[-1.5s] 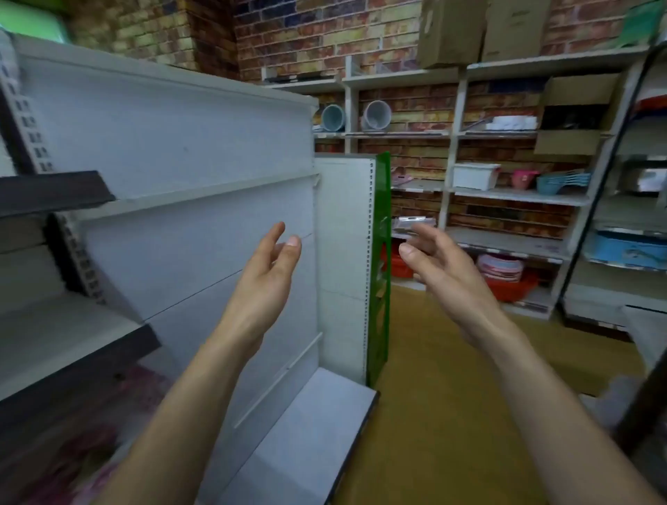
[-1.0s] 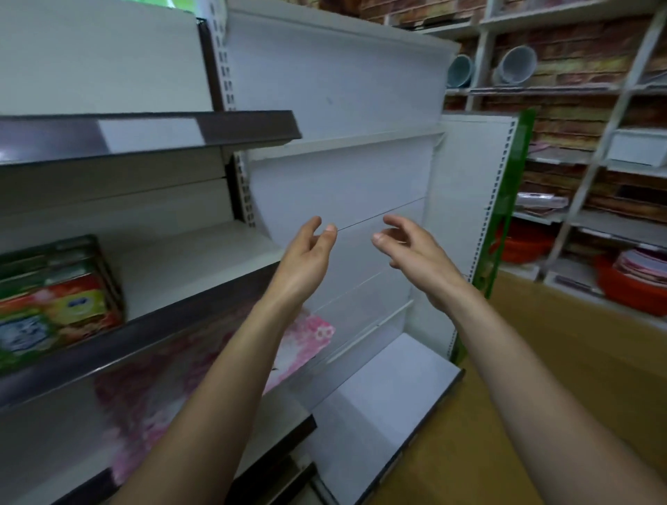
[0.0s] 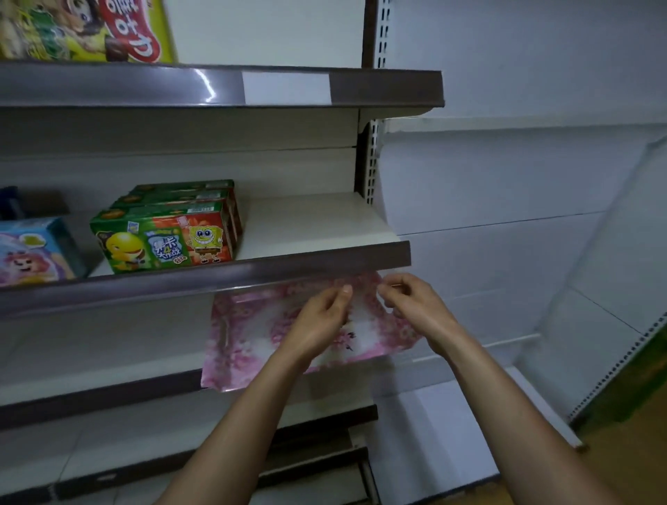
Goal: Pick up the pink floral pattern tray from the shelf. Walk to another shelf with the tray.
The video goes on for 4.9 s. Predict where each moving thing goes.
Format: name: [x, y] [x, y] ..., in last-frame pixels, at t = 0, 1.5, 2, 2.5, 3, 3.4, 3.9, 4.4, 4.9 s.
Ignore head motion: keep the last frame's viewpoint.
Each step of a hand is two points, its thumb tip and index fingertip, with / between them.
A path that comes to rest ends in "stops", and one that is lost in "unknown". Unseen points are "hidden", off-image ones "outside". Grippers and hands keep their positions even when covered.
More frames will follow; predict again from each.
pink peony pattern tray: [297, 328] [298, 332] [273, 357] [273, 391] [296, 398] [358, 399] [496, 398] outside outside
left hand: [350, 284]/[355, 295] [311, 370]/[308, 362] [243, 398]/[253, 386] [184, 428]/[217, 426] [201, 396]/[233, 410] [274, 380]/[295, 393] [417, 374]/[425, 376] [560, 366]/[565, 370] outside
right hand: [380, 285]/[379, 282] [374, 328]/[363, 326] [354, 334]/[342, 333] [344, 355]/[343, 339] [372, 372]/[364, 365] [445, 401]/[438, 387] [612, 450]/[604, 435] outside outside

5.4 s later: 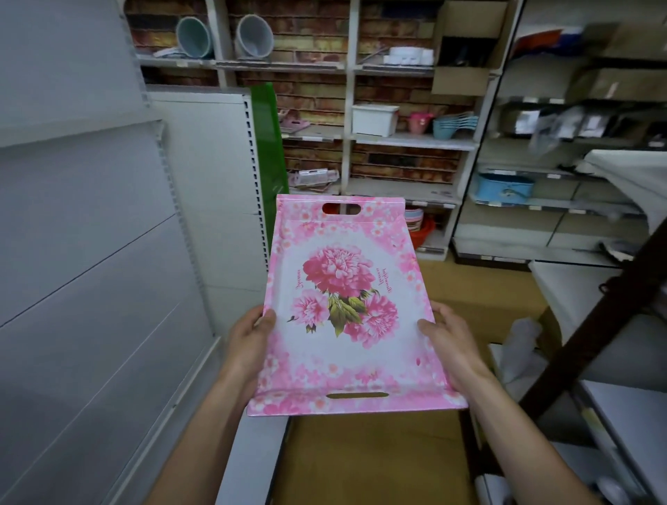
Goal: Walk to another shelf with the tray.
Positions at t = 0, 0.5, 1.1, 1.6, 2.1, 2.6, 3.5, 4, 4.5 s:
pink peony pattern tray: [344, 300] [358, 277] [391, 234] [401, 223] [387, 203] [382, 195] [392, 177] [379, 169] [363, 164]
left hand: [270, 312]/[282, 310] [295, 279]/[305, 279] [340, 236]/[344, 238] [357, 225]/[356, 224] [349, 204]/[347, 200] [347, 195]/[345, 192] [365, 179]/[362, 178] [354, 172]/[354, 170] [339, 166]/[337, 165]
right hand: [420, 321]/[421, 305] [426, 299]/[428, 287] [446, 248]/[444, 238] [451, 236]/[450, 228] [431, 213]/[432, 209] [422, 205]/[422, 201] [427, 183]/[423, 179] [409, 174]/[406, 169] [392, 167]/[388, 164]

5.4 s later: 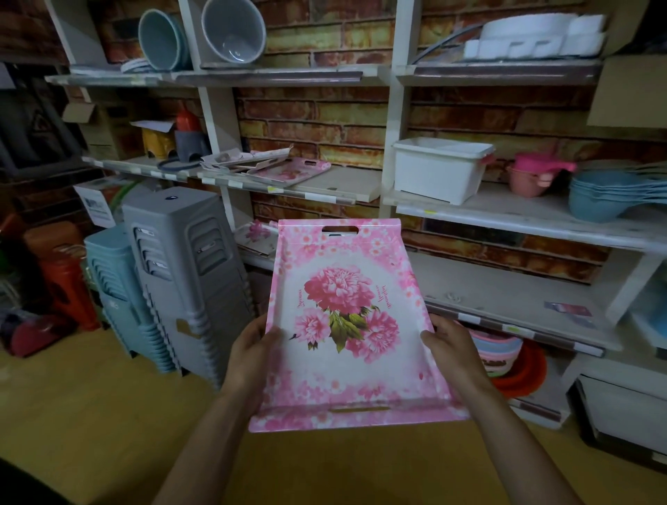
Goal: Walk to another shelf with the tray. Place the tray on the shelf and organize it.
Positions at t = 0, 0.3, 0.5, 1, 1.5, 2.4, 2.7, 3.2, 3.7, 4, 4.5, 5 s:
pink peony pattern tray: [345, 318] [344, 298] [340, 286] [307, 248] [296, 237] [316, 204] [316, 201] [314, 192] [316, 190] [325, 186] [337, 181] [341, 184]
left hand: [278, 328]/[280, 317] [282, 307]/[284, 299] [281, 293]/[284, 285] [256, 251]/[260, 246] [249, 238]/[254, 232] [279, 204]/[280, 200] [280, 201]/[283, 197] [282, 188]/[286, 184] [285, 188]/[290, 186] [296, 180]/[300, 181] [309, 183]/[314, 178] [311, 186]/[316, 187]
right hand: [426, 336]/[412, 321] [421, 315]/[406, 300] [412, 300]/[400, 285] [363, 259]/[354, 250] [342, 242]/[338, 237] [353, 210]/[351, 203] [350, 207]/[347, 201] [343, 199]/[344, 193] [344, 196]/[346, 192] [353, 194]/[354, 190] [365, 189]/[361, 186] [366, 189]/[362, 189]

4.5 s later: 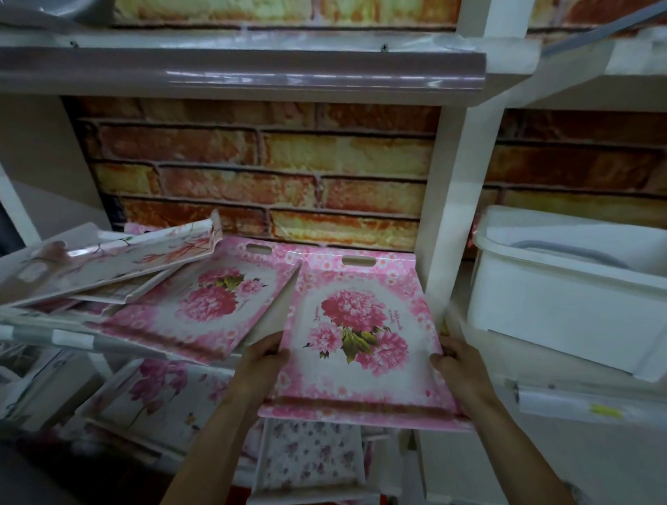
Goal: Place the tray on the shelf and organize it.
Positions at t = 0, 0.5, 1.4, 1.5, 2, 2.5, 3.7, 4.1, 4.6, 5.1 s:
pink peony pattern tray: [356, 335] [356, 327] [358, 310] [359, 308] [360, 305] [360, 304] [366, 304] stops
pink peony pattern tray: [212, 297] [212, 297] [212, 297] [212, 297] [212, 297] [212, 297] [212, 297] [208, 295] [210, 293] [227, 285]
left hand: [285, 355]/[299, 345] [285, 344]/[297, 343] [291, 316]/[296, 314] [293, 313]/[299, 311] [296, 309]/[303, 306] [297, 307]/[303, 305] [160, 310]/[167, 299] [122, 333]/[102, 320] [129, 323]/[91, 308] [132, 325]/[141, 326]
right hand: [438, 361]/[420, 348] [427, 346]/[415, 342] [422, 325]/[410, 316] [422, 322]/[411, 314] [422, 318]/[411, 308] [420, 325]/[408, 315] [281, 304]/[276, 296] [225, 326]/[245, 309] [235, 335]/[249, 294] [268, 306]/[267, 277]

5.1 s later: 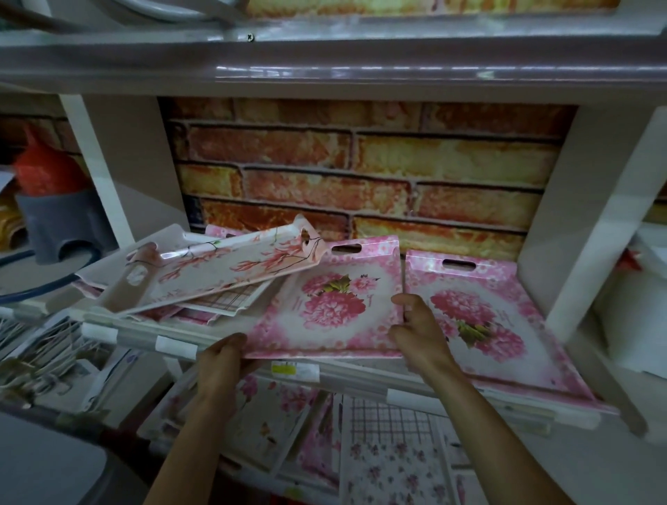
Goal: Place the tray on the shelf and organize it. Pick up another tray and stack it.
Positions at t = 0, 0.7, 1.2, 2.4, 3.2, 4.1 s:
pink peony pattern tray: [333, 301] [425, 302] [474, 310] [470, 317] stops
left hand: [245, 340]/[254, 342] [357, 330]/[366, 324] [425, 337]/[421, 325] [422, 340]/[429, 339] [429, 340]/[413, 350] [422, 341]/[425, 341]
right hand: [394, 331]/[390, 297] [523, 351]/[511, 314] [579, 365]/[577, 336] [572, 372]/[557, 351] [570, 374]/[549, 348] [562, 369]/[544, 349]

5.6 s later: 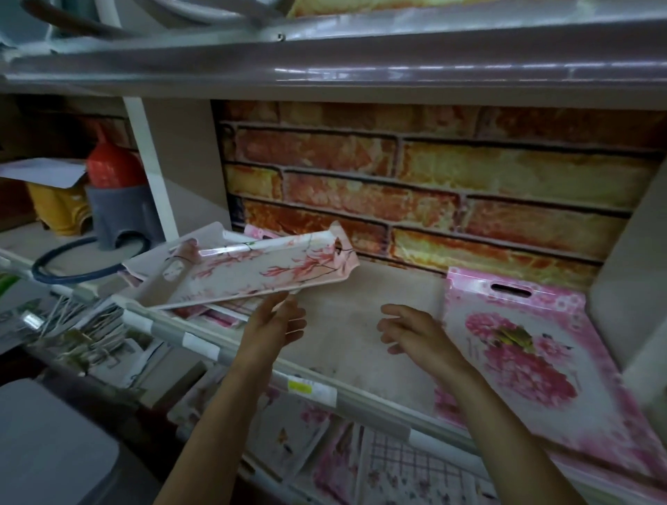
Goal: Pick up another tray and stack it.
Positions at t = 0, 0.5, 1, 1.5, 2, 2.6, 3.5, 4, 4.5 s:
white tray with red magnolia branches: [250, 270] [261, 271] [265, 271] [263, 260] [284, 240] [318, 265] [411, 308] [482, 341] [509, 370]
left hand: [293, 300]/[293, 296] [232, 297]/[243, 310] [223, 287]/[235, 292] [240, 273]/[247, 268] [282, 266]/[274, 247] [245, 268]/[256, 262] [337, 271]/[351, 264] [426, 304]/[436, 297] [459, 332]/[465, 320]
right hand: [383, 323]/[381, 309] [322, 271]/[324, 275] [328, 271]/[324, 271] [327, 271]/[325, 258] [338, 279]/[351, 259] [442, 257]/[418, 268] [499, 319]/[493, 318] [590, 373]/[590, 372] [620, 403]/[635, 421]

